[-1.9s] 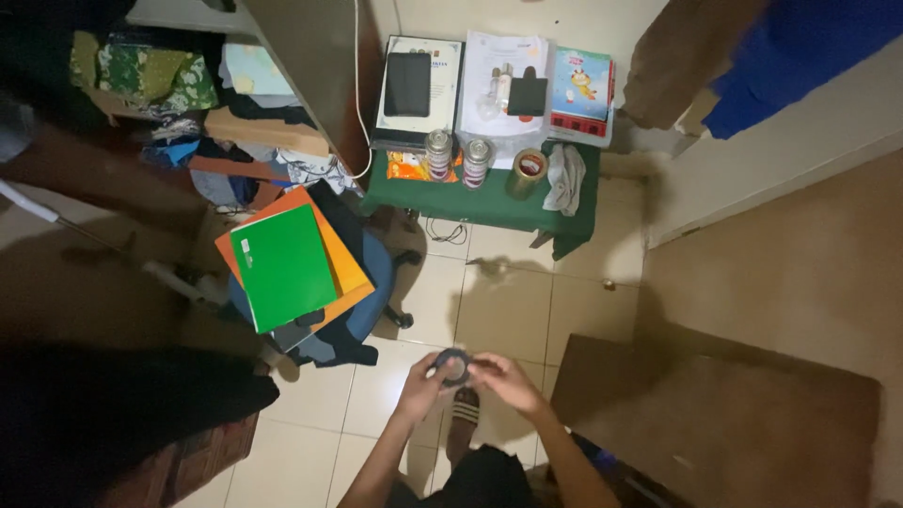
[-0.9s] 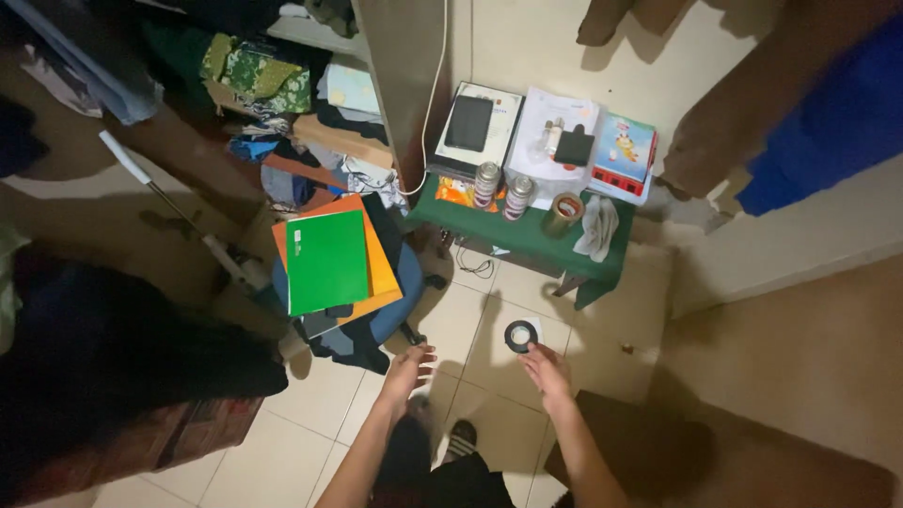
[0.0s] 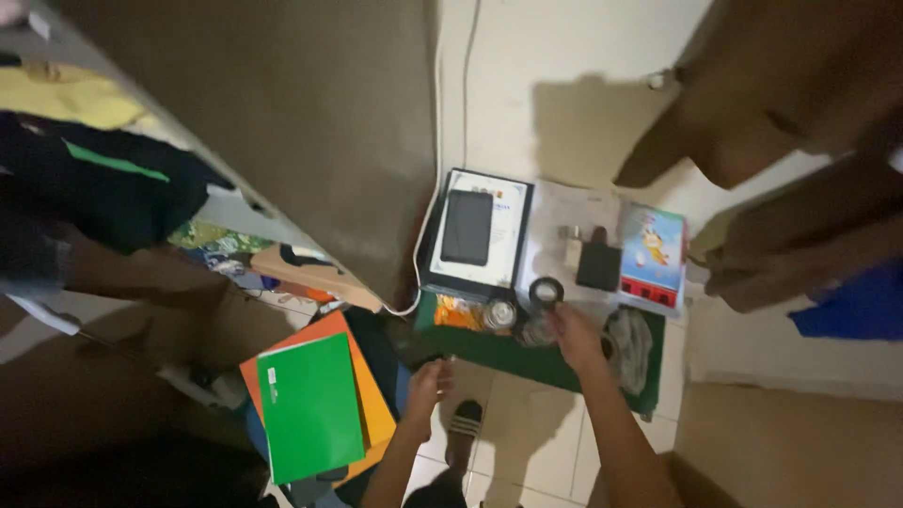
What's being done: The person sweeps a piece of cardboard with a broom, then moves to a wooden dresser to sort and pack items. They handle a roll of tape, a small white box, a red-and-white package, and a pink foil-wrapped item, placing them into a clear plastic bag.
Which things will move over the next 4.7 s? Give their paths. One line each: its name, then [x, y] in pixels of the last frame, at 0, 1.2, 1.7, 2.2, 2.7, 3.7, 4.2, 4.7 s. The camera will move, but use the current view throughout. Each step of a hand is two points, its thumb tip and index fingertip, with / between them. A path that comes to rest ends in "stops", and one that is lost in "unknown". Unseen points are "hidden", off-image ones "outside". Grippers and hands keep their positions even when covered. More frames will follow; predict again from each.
left hand: [438, 365]/[450, 370] outside unknown
right hand: [548, 319]/[544, 311] outside unknown

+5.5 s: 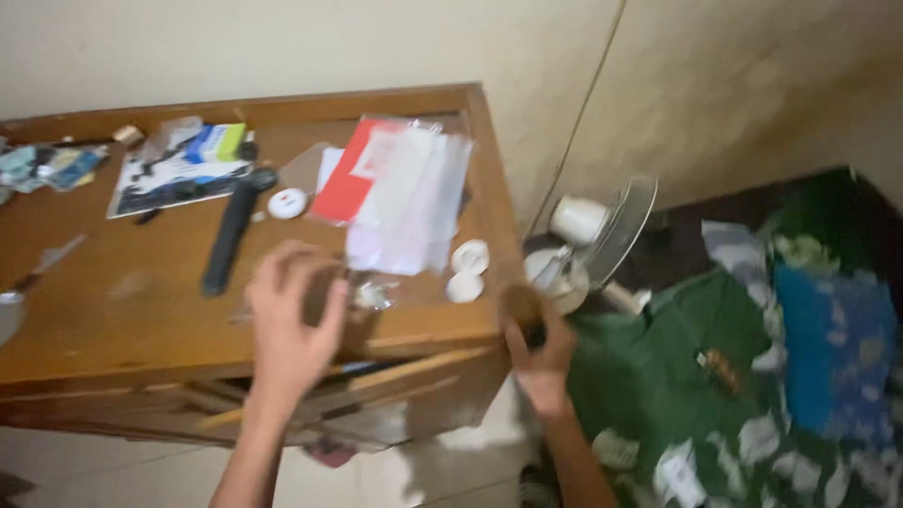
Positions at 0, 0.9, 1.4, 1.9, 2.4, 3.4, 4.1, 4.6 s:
wooden dresser: [226, 261] [244, 289] stops
left hand: [340, 281]/[335, 263] [454, 198]/[436, 177] [432, 164]/[399, 144] [435, 177]/[393, 142] [435, 173]/[390, 144] [434, 164]/[391, 136] stops
right hand: [512, 313]/[523, 301] [496, 137]/[492, 148] [423, 133]/[404, 125] [442, 178]/[404, 147] [440, 153]/[417, 141] stops

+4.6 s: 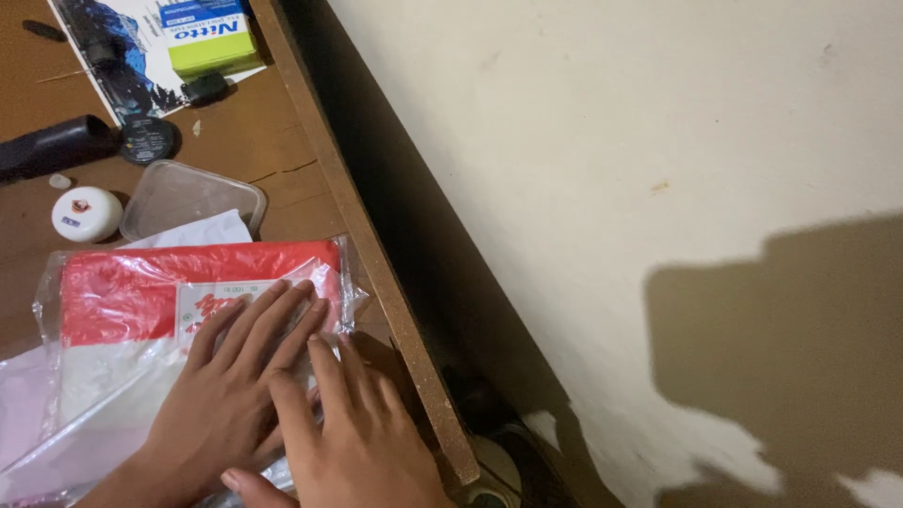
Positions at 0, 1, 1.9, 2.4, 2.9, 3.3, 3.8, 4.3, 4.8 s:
wooden dresser: [148, 212] [148, 212] [148, 212] [148, 212] [148, 212] [148, 212] [148, 212] [57, 160] [21, 157]
clear plastic bag: [127, 423] [127, 423] [229, 419] [302, 379] [250, 396] [234, 389] stops
left hand: [316, 396]/[323, 306] [285, 388]/[316, 310] [303, 435]/[356, 333] [381, 355]/[398, 293] [283, 413]/[328, 323] [178, 471]/[228, 402] outside outside outside
right hand: [233, 474]/[279, 376] [233, 442]/[289, 365] [294, 390]/[345, 368] [309, 380]/[358, 368] [289, 402]/[333, 380] outside outside outside outside

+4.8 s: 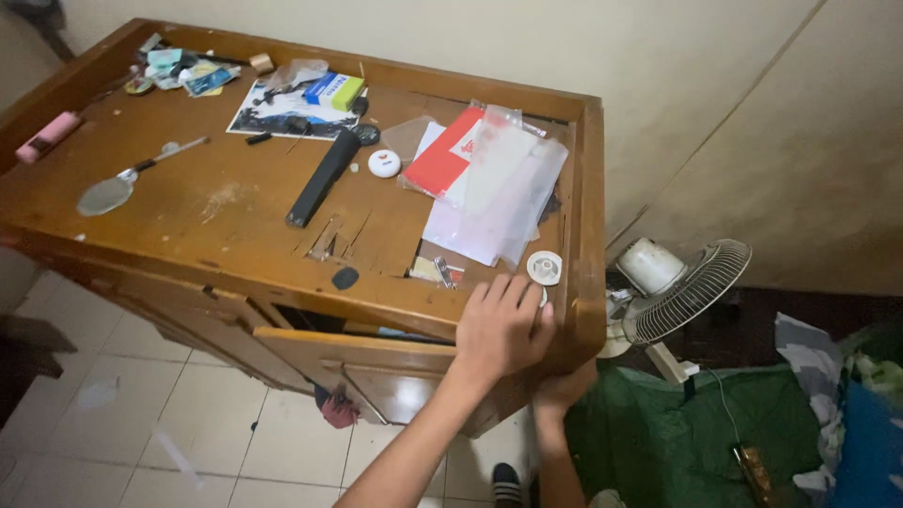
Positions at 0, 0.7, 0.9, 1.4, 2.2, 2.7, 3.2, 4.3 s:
wooden dresser: [303, 212] [310, 216] [311, 212] [310, 211] [309, 207] [308, 201] [283, 203] [283, 203]
left hand: [549, 307]/[534, 301] [547, 312]/[531, 308] [547, 314]/[533, 305] [554, 308]/[541, 281] [557, 312]/[541, 290] [561, 312]/[544, 288] [507, 371]/[509, 339] outside
right hand: [524, 339]/[536, 311] [441, 225]/[460, 214] [470, 253]/[487, 241] [521, 303]/[534, 291] [547, 407]/[559, 391] [577, 357]/[585, 349] [555, 387]/[576, 383] [168, 213]/[191, 224]

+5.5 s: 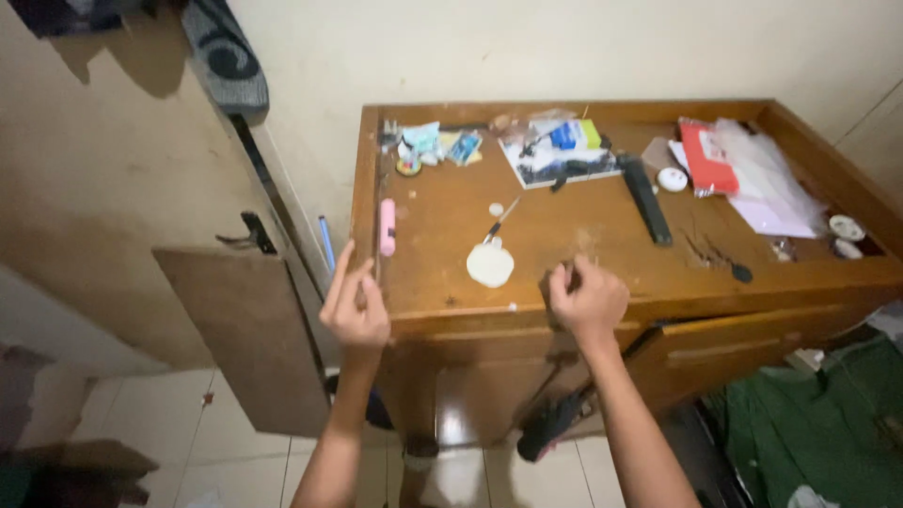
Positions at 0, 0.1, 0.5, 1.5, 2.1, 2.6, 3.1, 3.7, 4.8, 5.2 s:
wooden dresser: [607, 247] [608, 236] [603, 240] [586, 230] stops
long flat black sheath: [645, 200] [645, 200] [645, 200] [645, 200] [641, 205] [664, 213] [660, 202] [667, 194] stops
small black oval piece: [741, 272] [741, 272] [741, 272] [724, 262] [666, 190] stops
thin toothpick: hidden hidden hidden hidden hidden [589, 178] [619, 166] [657, 152] [664, 157] [674, 152]
left hand: [364, 274]/[376, 263] [363, 275]/[375, 265] [359, 275]/[372, 264] [671, 249]/[657, 229] [633, 252]/[615, 232] [661, 251]/[632, 234] [587, 182]/[572, 176] [650, 156]/[654, 155] [658, 156]/[663, 158] [672, 157]/[678, 157]
right hand: [561, 270]/[572, 286] [561, 271]/[571, 285] [556, 274]/[564, 284] [728, 268]/[733, 257] [700, 222]/[698, 218] [680, 225]/[661, 191] [658, 204]/[633, 185] [664, 173]/[654, 162] [662, 161]/[657, 155] [672, 154]/[664, 155]

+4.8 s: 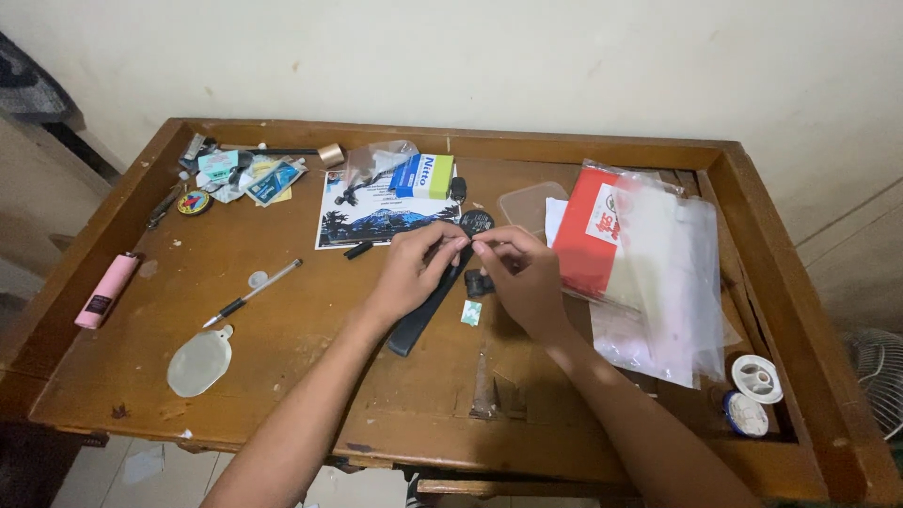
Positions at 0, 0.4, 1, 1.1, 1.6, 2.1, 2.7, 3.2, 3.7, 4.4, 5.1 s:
thin toothpick: [471, 243] [476, 240] [477, 240] [474, 241] [483, 236] [471, 237] [597, 362] outside [818, 470] hidden hidden
left hand: [464, 240]/[472, 243] [470, 248]/[480, 248] [473, 245]/[483, 246] [472, 246]/[483, 246] [472, 244]/[479, 244] [464, 237]/[472, 239] [539, 355]/[552, 358] outside [774, 475]/[790, 443] [788, 472]/[795, 431] [675, 417]/[680, 375]
right hand: [476, 245]/[474, 234] [484, 239]/[478, 238] [489, 235]/[485, 239] [480, 240]/[482, 241] [497, 222]/[491, 232] [477, 236]/[488, 225] [625, 348]/[627, 339] outside [811, 492]/[815, 483] [803, 502]/[811, 479] [728, 433]/[732, 395]

